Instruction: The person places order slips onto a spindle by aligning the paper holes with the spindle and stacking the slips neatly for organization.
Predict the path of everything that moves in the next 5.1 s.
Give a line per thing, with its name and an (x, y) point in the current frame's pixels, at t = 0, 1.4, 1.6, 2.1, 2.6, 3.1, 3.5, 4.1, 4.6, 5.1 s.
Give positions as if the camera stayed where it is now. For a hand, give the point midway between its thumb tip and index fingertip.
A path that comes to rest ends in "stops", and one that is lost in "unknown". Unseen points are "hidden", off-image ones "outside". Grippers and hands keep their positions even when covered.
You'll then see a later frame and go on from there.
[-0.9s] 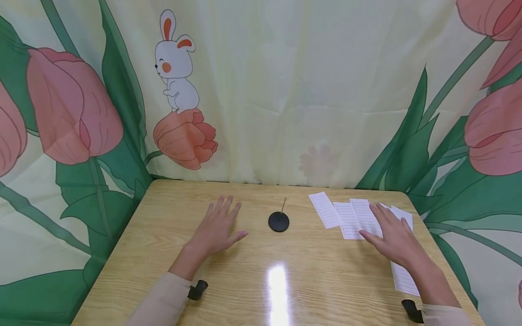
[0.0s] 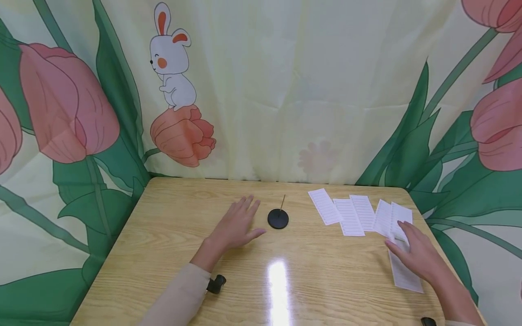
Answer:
white lined order slip: (404, 268) (402, 264) (403, 264) (402, 264) (402, 263) (398, 261) (395, 254) (380, 237) (362, 227) (344, 212)
left hand: (264, 216) (283, 215) (282, 216) (280, 216) (280, 216) (280, 216) (280, 216) (277, 211) (278, 201) (281, 193)
right hand: (397, 233) (410, 263) (411, 262) (408, 261) (407, 257) (408, 249) (403, 243) (388, 229) (369, 216) (351, 201)

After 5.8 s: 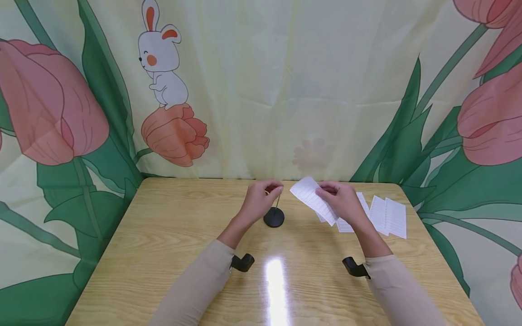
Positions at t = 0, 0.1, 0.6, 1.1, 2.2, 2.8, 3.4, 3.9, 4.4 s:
white lined order slip: (315, 199) (312, 198) (304, 197) (303, 198) (301, 200) (300, 202) (299, 202) (298, 207) (297, 212)
left hand: (286, 189) (286, 188) (284, 187) (284, 189) (283, 191) (283, 192) (283, 192) (281, 196) (281, 199)
right hand: (319, 189) (316, 188) (307, 186) (306, 187) (304, 192) (303, 195) (302, 196) (302, 198) (300, 204)

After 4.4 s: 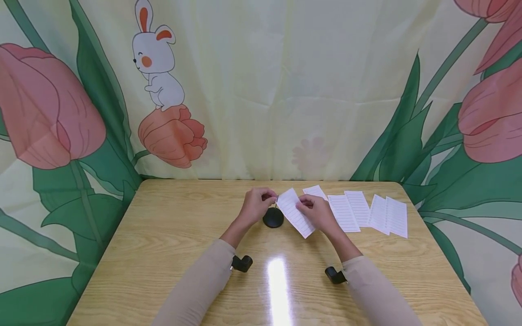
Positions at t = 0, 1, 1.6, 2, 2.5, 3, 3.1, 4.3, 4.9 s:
white lined order slip: (296, 213) (293, 225) (292, 227) stops
left hand: (279, 199) (277, 208) (276, 212) (276, 212) (274, 210) (275, 213) stops
right hand: (299, 204) (298, 218) (299, 223) (301, 227) (314, 226) (342, 222) (351, 221) (410, 227) (410, 231)

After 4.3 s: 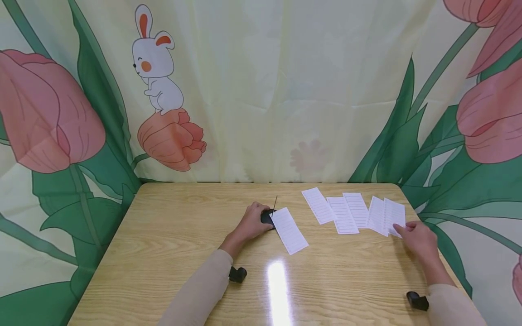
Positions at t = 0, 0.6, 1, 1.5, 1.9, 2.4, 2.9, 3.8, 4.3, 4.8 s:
white lined order slip: (395, 218) (396, 217) (395, 216) (394, 214) (393, 212) (391, 205) (378, 198) (344, 185) (321, 188) (312, 190)
left hand: (274, 218) (274, 218) (274, 218) (274, 218) (274, 218) (274, 213) (272, 199) (278, 189) (286, 181) (287, 183)
right hand: (408, 227) (408, 232) (407, 233) (410, 231) (414, 226) (410, 220) (398, 212) (366, 194) (344, 196) (334, 197)

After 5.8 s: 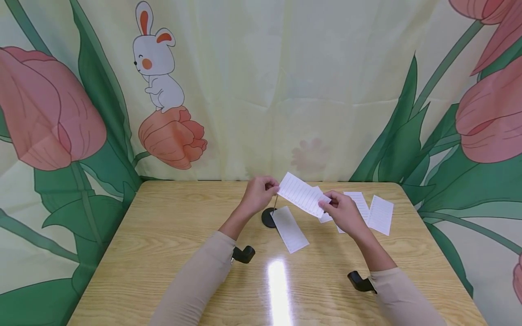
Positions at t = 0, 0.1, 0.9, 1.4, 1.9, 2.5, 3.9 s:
white lined order slip: (303, 195) (303, 195) (302, 197) (301, 198) (300, 206) (295, 213) (290, 227)
left hand: (281, 189) (281, 190) (280, 191) (280, 193) (280, 196) (279, 198) (276, 210)
right hand: (323, 202) (323, 203) (321, 204) (321, 205) (317, 214) (313, 225) (307, 237)

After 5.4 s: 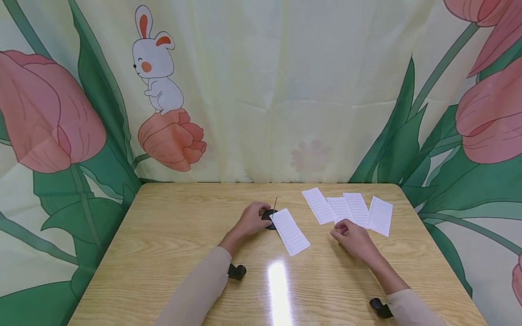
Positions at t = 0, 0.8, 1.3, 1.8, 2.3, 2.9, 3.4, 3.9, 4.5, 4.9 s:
white lined order slip: (380, 216) (380, 216) (380, 215) (381, 215) (383, 216) (382, 215) (383, 212) (375, 205) (359, 196) (346, 190)
left hand: (275, 216) (275, 219) (275, 218) (275, 219) (275, 219) (275, 219) (274, 218) (272, 209) (271, 194) (277, 187)
right hand: (337, 233) (380, 223) (392, 224) (396, 228) (397, 232) (400, 229) (402, 224) (395, 217) (378, 208) (366, 201)

